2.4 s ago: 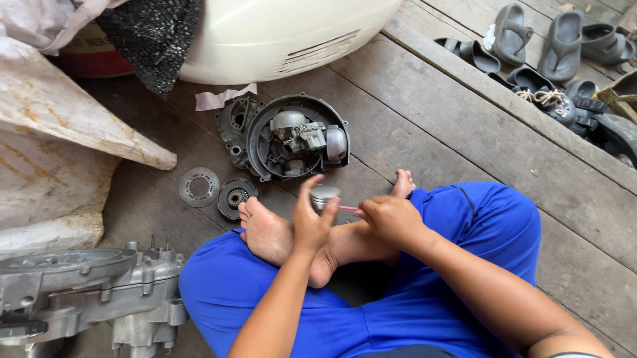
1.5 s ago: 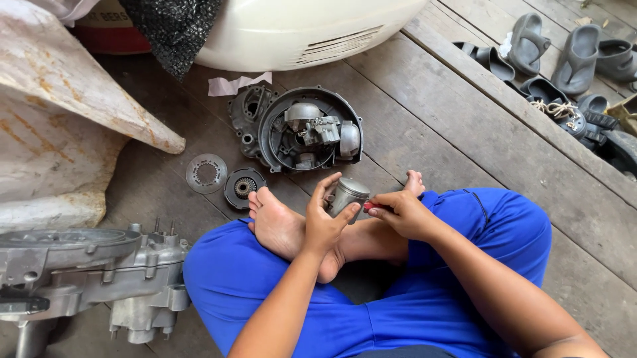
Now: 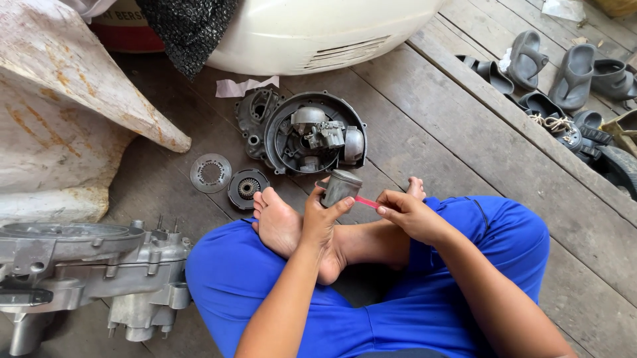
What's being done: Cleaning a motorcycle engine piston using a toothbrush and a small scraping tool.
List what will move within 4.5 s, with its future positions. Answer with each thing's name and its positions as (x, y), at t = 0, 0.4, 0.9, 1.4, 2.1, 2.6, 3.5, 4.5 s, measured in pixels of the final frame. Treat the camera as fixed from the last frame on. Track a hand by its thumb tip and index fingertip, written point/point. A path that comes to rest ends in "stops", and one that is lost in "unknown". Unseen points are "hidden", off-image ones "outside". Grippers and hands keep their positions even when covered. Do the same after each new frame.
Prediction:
pink toothbrush: (371, 204) (368, 206) (364, 204) (368, 199) (363, 203) (364, 202) (367, 190) (372, 196)
left hand: (357, 201)/(338, 178) (346, 191)/(328, 176) (362, 196)/(340, 175) (354, 192)/(331, 176) (355, 193)/(332, 176) (347, 190)/(330, 178) (342, 188)/(328, 180) (346, 198)/(330, 175)
right hand: (379, 209)/(379, 215) (379, 214)/(376, 220) (370, 207)/(367, 212) (374, 204)/(377, 204) (371, 207)/(370, 215) (373, 204)/(372, 214) (375, 190)/(373, 186) (382, 197)/(385, 201)

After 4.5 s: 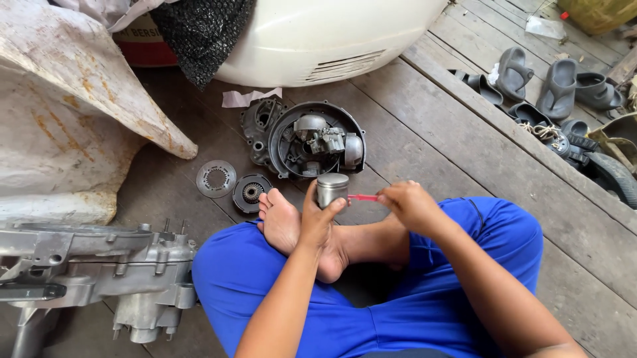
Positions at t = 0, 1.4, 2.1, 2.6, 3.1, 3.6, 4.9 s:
gray metal piston: (332, 190) (330, 198) (327, 195) (338, 202) stops
pink toothbrush: (369, 198) (369, 214) (376, 208) (385, 214) (384, 227) (387, 224) (385, 221)
left hand: (344, 199)/(329, 179) (344, 210)/(330, 192) (329, 197)/(329, 193) (344, 204)/(343, 197) (346, 204)/(345, 199) (345, 202)/(344, 200) (359, 209)/(350, 197)
right hand: (378, 198)/(381, 202) (376, 222)/(380, 216) (393, 218)/(392, 198) (416, 226)/(413, 217) (412, 234)/(412, 237) (420, 221)/(424, 243) (415, 221)/(413, 231)

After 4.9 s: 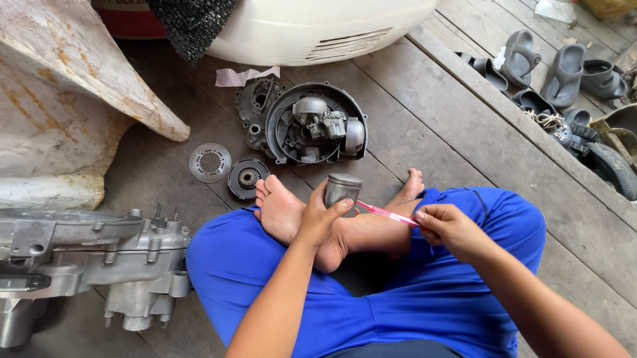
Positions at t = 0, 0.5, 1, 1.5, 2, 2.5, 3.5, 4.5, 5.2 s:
gray metal piston: (342, 193) (349, 194) (315, 185) (321, 184) (328, 195) (327, 193) (332, 200) (321, 193) (320, 197)
pink toothbrush: (387, 214) (393, 215) (403, 221) (342, 221) (339, 223) (346, 218) (361, 231) (368, 215) (367, 222)
left hand: (363, 203)/(353, 189) (358, 204)/(353, 184) (301, 175)/(309, 168) (308, 175)/(316, 168) (319, 170)/(324, 176) (323, 165)/(330, 178) (327, 174)/(338, 176) (308, 178)/(324, 170) (303, 177)/(319, 172)
right hand: (419, 215)/(417, 225) (424, 223)/(415, 234) (445, 245)/(435, 233) (358, 252)/(350, 234) (354, 258)/(337, 246) (359, 255)/(346, 243) (375, 255)/(359, 236) (379, 227)/(370, 217) (382, 240)/(371, 227)

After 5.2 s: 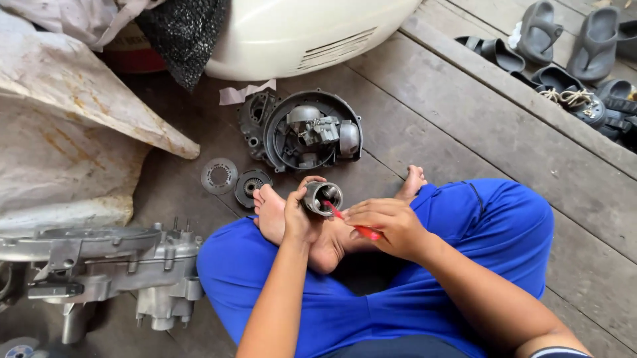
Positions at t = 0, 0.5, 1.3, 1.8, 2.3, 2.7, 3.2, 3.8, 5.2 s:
gray metal piston: (322, 199) (328, 198) (335, 199) (337, 199) (339, 201) (341, 198) (340, 206) (341, 202) (337, 201)
pink toothbrush: (344, 219) (348, 216) (355, 216) (361, 215) (363, 223) (362, 226) (372, 222) (359, 227) (361, 221)
left hand: (304, 182)/(321, 176) (312, 177)/(331, 182) (316, 181)/(336, 187) (321, 181)/(342, 187) (324, 182)/(345, 189) (322, 184)/(340, 189) (325, 184)/(344, 192) (324, 181)/(343, 188) (321, 178)/(341, 184)
right hand: (356, 234)/(350, 223) (357, 231)/(354, 221) (362, 230)/(356, 220) (374, 230)/(368, 221) (370, 230)/(365, 219) (367, 242)/(364, 234) (378, 231)/(372, 221) (368, 238)/(363, 229) (367, 227)/(362, 218)

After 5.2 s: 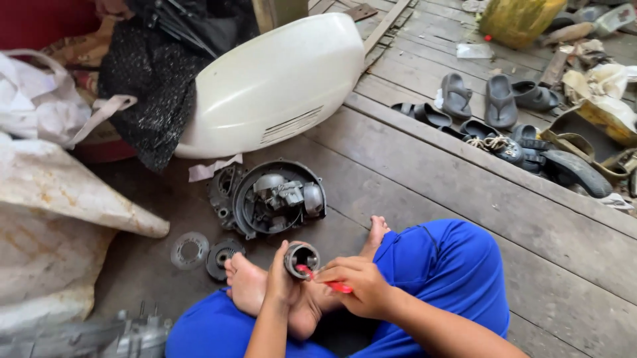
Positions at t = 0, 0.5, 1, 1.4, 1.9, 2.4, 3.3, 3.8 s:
gray metal piston: (302, 261) (298, 259) (299, 256) (295, 255) (301, 252) (297, 249) (281, 251) (280, 261)
pink toothbrush: (320, 278) (318, 278) (314, 275) (309, 272) (312, 274) (318, 259) (309, 269) (296, 281)
left hand: (282, 240)/(303, 243) (280, 236)/(299, 240) (281, 235)/(299, 239) (280, 235)/(298, 239) (280, 237)/(299, 241) (274, 238)/(295, 236) (261, 240)/(276, 234) (263, 251)/(277, 243)
right hand: (327, 284)/(320, 275) (326, 285)/(316, 276) (319, 282)/(313, 275) (318, 283)/(312, 273) (316, 281)/(309, 272) (327, 259)/(317, 255) (318, 275)/(308, 269) (303, 293)/(298, 281)

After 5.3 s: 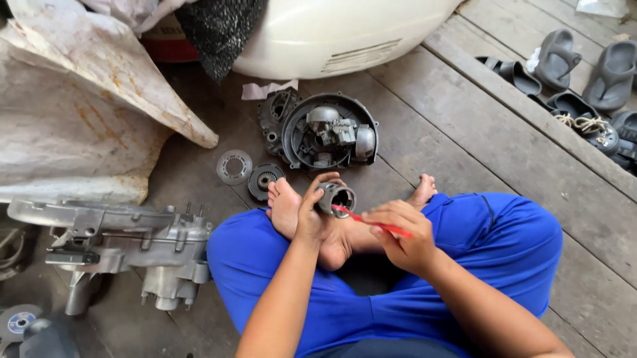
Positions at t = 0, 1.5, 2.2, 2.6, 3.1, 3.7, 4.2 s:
gray metal piston: (336, 198) (342, 191) (341, 191) (344, 194) (347, 193) (347, 191) (350, 197)
pink toothbrush: (366, 221) (395, 179) stops
left hand: (320, 192)/(336, 175) (335, 183)/(335, 173) (337, 185)/(335, 181) (338, 188)/(334, 180) (345, 190)/(337, 180) (361, 201)/(343, 179) (334, 181)/(344, 181)
right hand: (371, 228)/(362, 220) (412, 169)/(396, 174) (409, 164)/(391, 171) (413, 162)/(393, 169) (412, 166)/(393, 172) (417, 163)/(398, 170) (410, 167)/(392, 172)

